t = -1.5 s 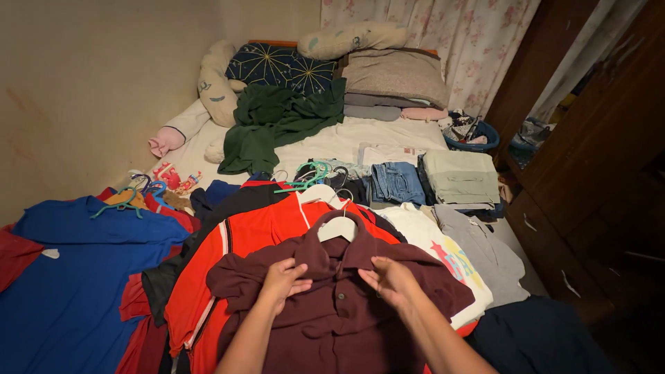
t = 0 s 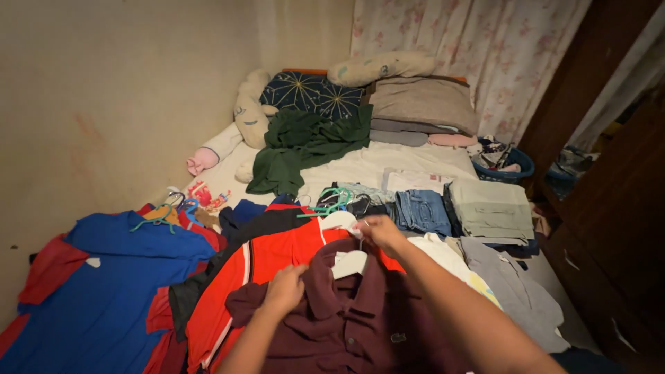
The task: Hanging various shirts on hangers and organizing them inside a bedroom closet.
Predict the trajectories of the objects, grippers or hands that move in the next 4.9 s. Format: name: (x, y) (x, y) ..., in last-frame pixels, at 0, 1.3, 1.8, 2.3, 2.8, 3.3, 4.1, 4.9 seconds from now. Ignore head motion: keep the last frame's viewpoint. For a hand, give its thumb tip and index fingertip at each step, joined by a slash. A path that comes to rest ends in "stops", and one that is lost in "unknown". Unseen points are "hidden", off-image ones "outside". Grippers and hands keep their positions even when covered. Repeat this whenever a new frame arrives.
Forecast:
maroon polo shirt on white hanger: (348, 332) (347, 254) (400, 168) (387, 97) (420, 114) (416, 128) (501, 155) outside
left hand: (299, 280)/(305, 267) (271, 93)/(272, 84) (178, 30)/(173, 0) (253, 181)/(208, 158) (254, 277)/(257, 266) (198, 291)/(196, 276) outside outside
right hand: (355, 229)/(354, 230) (412, 104)/(418, 80) outside outside outside outside outside unknown

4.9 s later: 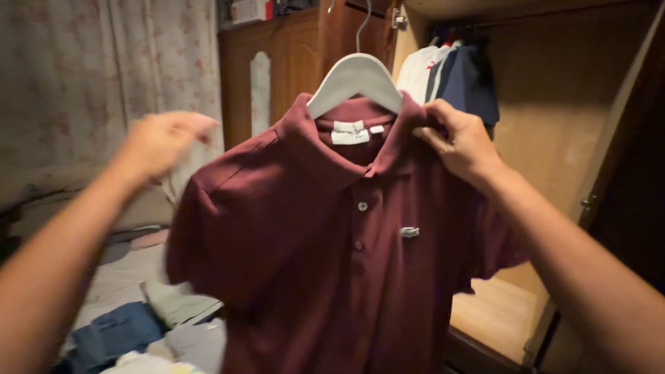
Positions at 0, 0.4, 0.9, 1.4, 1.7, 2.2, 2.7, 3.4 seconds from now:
maroon polo shirt on white hanger: (348, 265) (387, 253) (416, 212) (429, 193) (448, 179) (480, 157) (538, 119) (499, 106)
left hand: (202, 130)/(211, 128) (317, 163)/(309, 156) (370, 141)/(370, 134) (394, 130)/(399, 130) (389, 143)/(394, 131) (411, 123)/(416, 121) (484, 101)/(483, 92) (471, 122)/(476, 109)
right hand: (415, 133)/(417, 117) (456, 147)/(463, 138) (513, 144)/(511, 142) (511, 155)/(507, 158) (522, 135)/(520, 139) (572, 120)/(576, 119) (592, 66)/(609, 50) (516, 46)/(518, 48)

